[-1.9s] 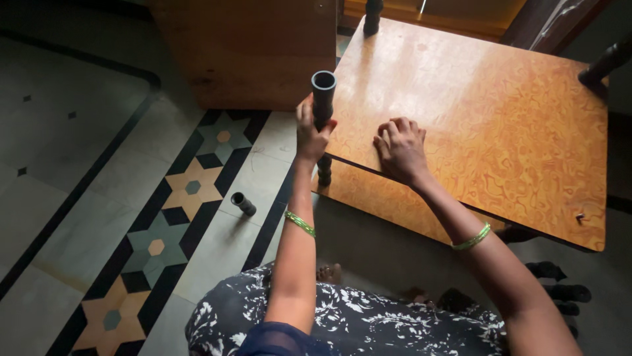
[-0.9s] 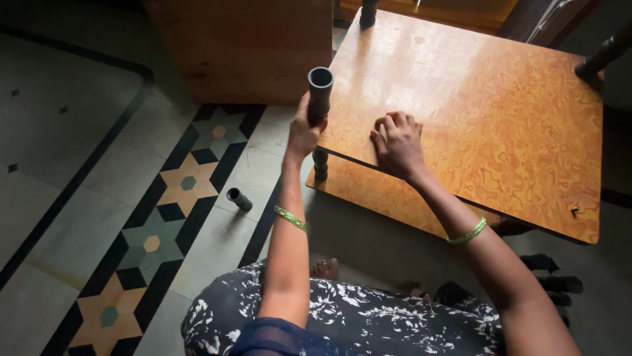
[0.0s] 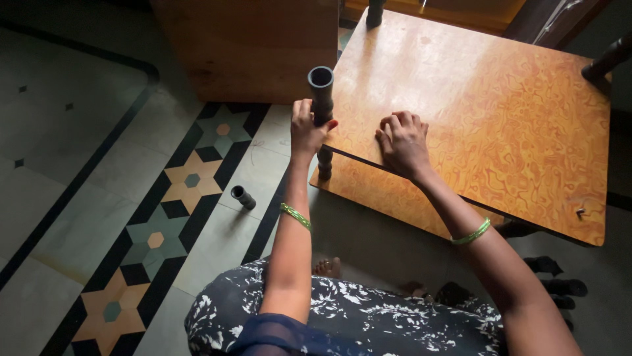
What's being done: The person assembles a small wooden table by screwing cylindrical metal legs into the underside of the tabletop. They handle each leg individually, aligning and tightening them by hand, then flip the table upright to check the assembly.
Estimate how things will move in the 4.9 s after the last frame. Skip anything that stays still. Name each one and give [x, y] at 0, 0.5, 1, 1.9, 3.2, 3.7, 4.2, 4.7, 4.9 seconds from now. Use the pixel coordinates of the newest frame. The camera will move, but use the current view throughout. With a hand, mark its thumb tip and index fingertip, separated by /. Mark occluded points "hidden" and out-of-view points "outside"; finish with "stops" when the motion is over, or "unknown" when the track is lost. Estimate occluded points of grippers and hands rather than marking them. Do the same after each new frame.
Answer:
black hollow leg tube: [321, 95] [320, 89] [324, 88] [322, 92] [387, 102] [624, 137] [593, 234] [545, 255] [547, 254]
left hand: [334, 121]/[318, 107] [349, 114]/[319, 106] [333, 119]/[318, 106] [336, 123]/[314, 106] [403, 133]/[395, 111] [569, 174]/[553, 129] [544, 172]/[543, 131] stops
right hand: [378, 131]/[384, 125] [378, 131]/[383, 124] [378, 131]/[384, 124] [378, 132]/[383, 126] [426, 110]/[402, 114] outside [588, 233]/[608, 225] [545, 246]/[555, 238] [542, 246]/[555, 233]

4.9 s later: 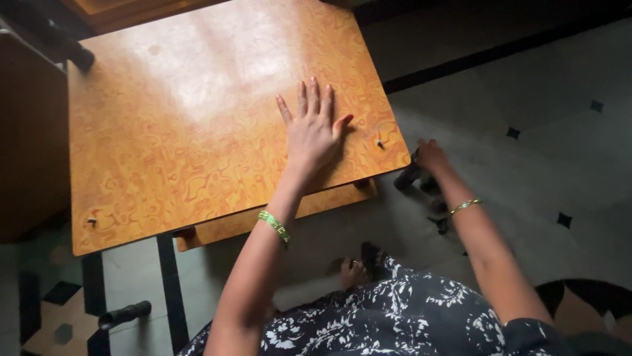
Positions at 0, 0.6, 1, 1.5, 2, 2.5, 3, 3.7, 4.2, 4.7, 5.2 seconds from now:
black hollow leg tube: [417, 164] [428, 179] [428, 179] [428, 179] hidden hidden hidden hidden hidden hidden hidden
orange wooden two-tier table: [227, 117] [227, 117] [227, 117] [251, 114] [252, 121] [247, 132] stops
left hand: [347, 117]/[326, 85] [313, 129]/[299, 101] [216, 130]/[190, 112] [174, 134]/[135, 130] [168, 148]/[127, 145] [190, 133]/[156, 139] [324, 77]/[305, 55] [354, 21]/[338, 1] [355, 26]/[338, 7] stops
right hand: [415, 157]/[417, 142] [383, 75]/[391, 94] [383, 81]/[391, 82] [387, 80]/[393, 85] [379, 85]/[385, 91] [370, 98]/[380, 99] [354, 62]/[367, 56] outside outside outside outside

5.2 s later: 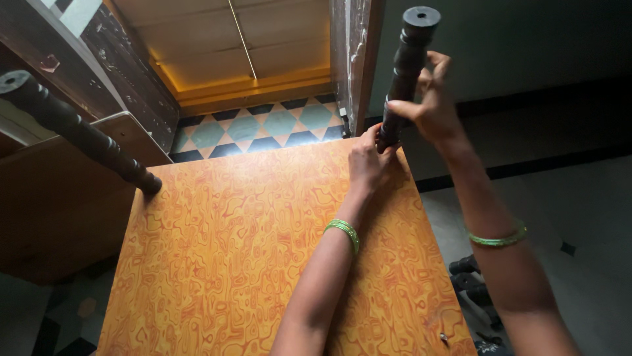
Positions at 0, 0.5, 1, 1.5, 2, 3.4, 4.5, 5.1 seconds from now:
black flat-topped leg segment: [412, 47] [411, 49] [417, 50] [364, 83] [438, 113] [444, 246] [452, 265] [452, 265]
black hollow leg tube: [391, 124] [390, 126] [391, 126] [388, 133] [391, 130] [391, 130] [387, 139] [386, 136]
left hand: [396, 144]/[382, 123] [397, 145]/[381, 123] [397, 144]/[381, 123] [396, 145]/[381, 121] [384, 155]/[381, 145] [390, 206]/[375, 180] [388, 164]/[370, 153] [395, 156]/[375, 145]
right hand: [388, 105]/[419, 58] [391, 107]/[403, 65] [388, 102]/[413, 63] [379, 100]/[381, 70] [429, 138]/[423, 133] [448, 239]/[445, 230] [404, 121]/[417, 109] [381, 108]/[401, 99]

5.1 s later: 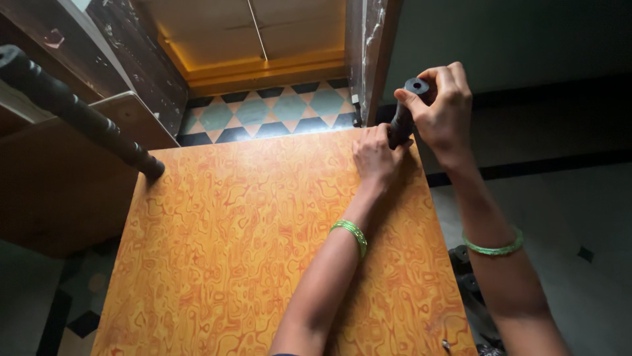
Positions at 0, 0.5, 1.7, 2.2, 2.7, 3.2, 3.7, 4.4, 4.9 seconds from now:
small black leg connector cap: [417, 88] [419, 87] [420, 82] [420, 80] [421, 82] [423, 80] [477, 72] [451, 124] [440, 146]
left hand: [410, 142]/[390, 130] [410, 143]/[390, 130] [410, 140]/[391, 129] [409, 141]/[390, 129] [408, 141]/[390, 129] [411, 141]/[391, 131] [403, 146]/[390, 130] [402, 158]/[381, 133] [402, 164]/[378, 138]
right hand: [400, 91]/[422, 81] [418, 98]/[408, 73] [409, 97]/[418, 67] [404, 99]/[418, 67] [399, 100]/[421, 65] [397, 99]/[424, 64] [485, 58]/[482, 43] [395, 104]/[421, 88] [420, 155]/[436, 133]

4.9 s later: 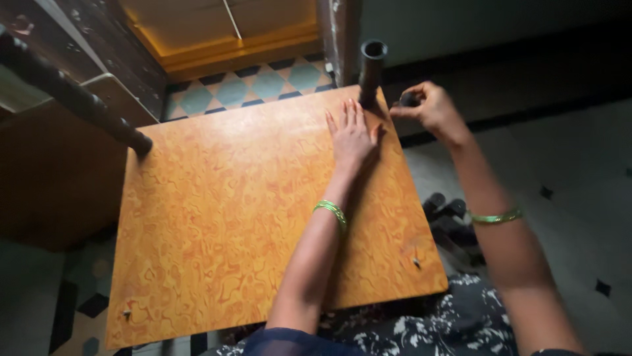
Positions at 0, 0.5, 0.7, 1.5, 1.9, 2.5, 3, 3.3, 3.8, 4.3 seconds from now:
small black leg connector cap: [409, 100] [507, 151] [512, 190] [473, 209] [470, 212] hidden hidden hidden hidden hidden
left hand: [378, 124]/[354, 101] [374, 125]/[357, 104] [368, 126]/[351, 106] [375, 129]/[357, 110] [377, 129]/[359, 109] [374, 131]/[357, 109] [386, 131]/[366, 108] [389, 135]/[375, 119] [390, 135]/[359, 107] [388, 134]/[358, 106]
right hand: [393, 111]/[406, 91] [507, 140]/[513, 145] [512, 184]/[516, 180] [465, 208]/[466, 198] [466, 212]/[465, 206] [461, 212]/[472, 207] [443, 124]/[445, 120] [369, 79]/[392, 58] [375, 85]/[379, 60] [380, 73]/[392, 34]

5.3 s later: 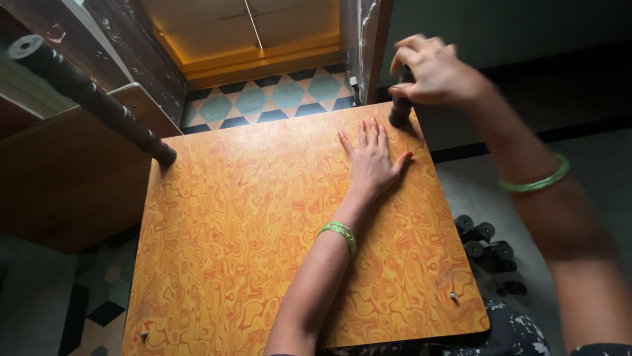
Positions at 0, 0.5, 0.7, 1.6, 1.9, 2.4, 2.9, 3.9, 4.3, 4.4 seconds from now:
black hollow leg tube: [403, 97] [404, 97] [404, 93] [415, 96] [406, 113] [495, 135] [495, 190] hidden hidden hidden
left hand: [410, 154]/[378, 123] [410, 153]/[377, 123] [409, 153]/[378, 122] [410, 151]/[378, 121] [402, 136]/[389, 122] [470, 158]/[461, 116] [423, 160]/[409, 134] [346, 151]/[347, 145] [130, 127]/[118, 125] [105, 113]/[75, 101]
right hand: [396, 93]/[396, 81] [403, 88]/[399, 73] [395, 83]/[404, 53] [423, 101]/[418, 80] [417, 112]/[417, 100] [486, 148]/[487, 120] [497, 188]/[503, 175] [436, 108]/[436, 106] [245, 178]/[243, 162] [224, 185]/[224, 170]

